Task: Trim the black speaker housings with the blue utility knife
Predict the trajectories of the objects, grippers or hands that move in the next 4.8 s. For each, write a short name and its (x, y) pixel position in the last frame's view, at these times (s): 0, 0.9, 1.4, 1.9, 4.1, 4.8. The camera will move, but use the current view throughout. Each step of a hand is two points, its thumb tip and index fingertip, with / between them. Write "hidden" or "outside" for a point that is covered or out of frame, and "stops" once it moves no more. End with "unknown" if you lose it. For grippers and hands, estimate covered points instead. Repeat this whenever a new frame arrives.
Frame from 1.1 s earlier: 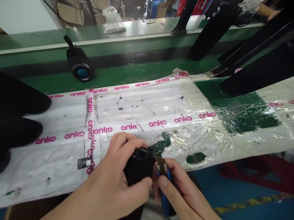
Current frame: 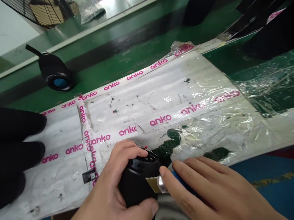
black speaker housing: (140, 182) (138, 182) (137, 182) (142, 184) (138, 204) (134, 196)
blue utility knife: (175, 182) (172, 181) (171, 181) (176, 181) (205, 205) (169, 182)
left hand: (147, 192)/(147, 156) (143, 194)/(146, 155) (141, 194)/(147, 156) (145, 192)/(151, 167) (146, 206)/(144, 155) outside/(137, 164)
right hand: (178, 180)/(160, 173) (181, 183)/(156, 172) (181, 188)/(156, 173) (181, 176)/(162, 167) (209, 196)/(182, 182) (173, 175)/(156, 167)

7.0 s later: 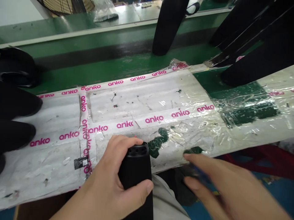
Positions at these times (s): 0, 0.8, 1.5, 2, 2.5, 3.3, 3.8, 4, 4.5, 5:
black speaker housing: (137, 178) (135, 173) (137, 180) (144, 188) (133, 185) (151, 179) (155, 173) (154, 169) (160, 172) (150, 177)
blue utility knife: (202, 176) (157, 164) (161, 160) (169, 162) (209, 170) (174, 168) (173, 166) (171, 166) (184, 168) (176, 165)
left hand: (139, 176)/(143, 146) (139, 180)/(145, 146) (140, 172)/(147, 144) (152, 177)/(156, 154) (132, 184)/(138, 140) (171, 196)/(162, 156) (176, 172)/(162, 159) (168, 161)/(159, 159) (166, 168)/(165, 161) (148, 176)/(153, 155)
right hand: (199, 171)/(188, 160) (162, 158)/(150, 152) (162, 158)/(161, 161) (183, 164)/(179, 171) (199, 160)/(186, 151) (181, 164)/(167, 153) (189, 165)/(170, 154) (188, 168)/(172, 161) (196, 167)/(186, 173) unknown

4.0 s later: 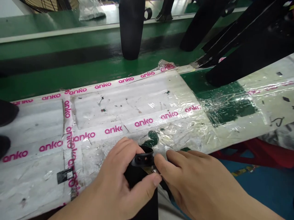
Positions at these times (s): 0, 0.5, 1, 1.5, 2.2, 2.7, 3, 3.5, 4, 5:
black speaker housing: (140, 180) (147, 182) (137, 188) (138, 186) (135, 181) (135, 179) (135, 175) (136, 173) (136, 171) (135, 170)
blue utility knife: (159, 172) (172, 174) (164, 172) (155, 171) (153, 171) (154, 168) (155, 168) (157, 164) stops
left hand: (154, 169)/(145, 168) (154, 177)/(152, 170) (136, 187)/(140, 163) (143, 190)/(143, 164) (137, 183)/(141, 163) (142, 185)/(143, 163) (149, 162)/(146, 156) (146, 157)/(142, 160) (147, 165)/(141, 163) (145, 158)/(141, 160)
right hand: (176, 173)/(160, 167) (183, 172)/(173, 180) unknown

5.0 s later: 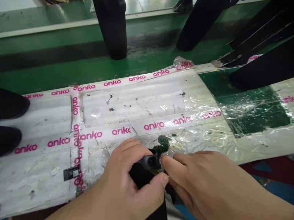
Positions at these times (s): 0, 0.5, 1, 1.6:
black speaker housing: (146, 182) (147, 202) (146, 203) (164, 214)
blue utility knife: (167, 175) (172, 182) (245, 164) (198, 202)
left hand: (158, 169)/(154, 172) (157, 182)/(155, 177) (154, 186)/(148, 176) (149, 203)/(146, 150)
right hand: (183, 178)/(174, 183) (182, 171)/(181, 184) (220, 158)/(212, 155) (190, 190)/(180, 165)

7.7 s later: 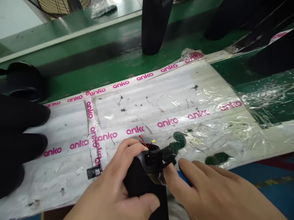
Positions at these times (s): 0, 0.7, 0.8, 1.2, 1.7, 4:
black speaker housing: (145, 182) (140, 187) (140, 189) (129, 193) (131, 194) (117, 209)
blue utility knife: (178, 177) (184, 182) (179, 182) (159, 187) (160, 182) (196, 209)
left hand: (147, 197)/(152, 152) (136, 190)/(139, 146) (134, 189)/(138, 145) (118, 181)/(128, 148) (130, 191)/(138, 153) (133, 198)/(114, 153)
right hand: (183, 178)/(164, 168) (197, 182)/(173, 171) (191, 180)/(169, 171) (170, 186)/(150, 173) (178, 180)/(152, 167) (181, 199)/(170, 182)

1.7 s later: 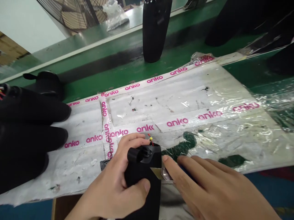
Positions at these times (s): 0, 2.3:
black speaker housing: (143, 180) (130, 193)
blue utility knife: (170, 175) (206, 201)
left hand: (141, 180)/(150, 144) (145, 185)/(127, 145)
right hand: (188, 176)/(162, 161) (191, 190)/(180, 176)

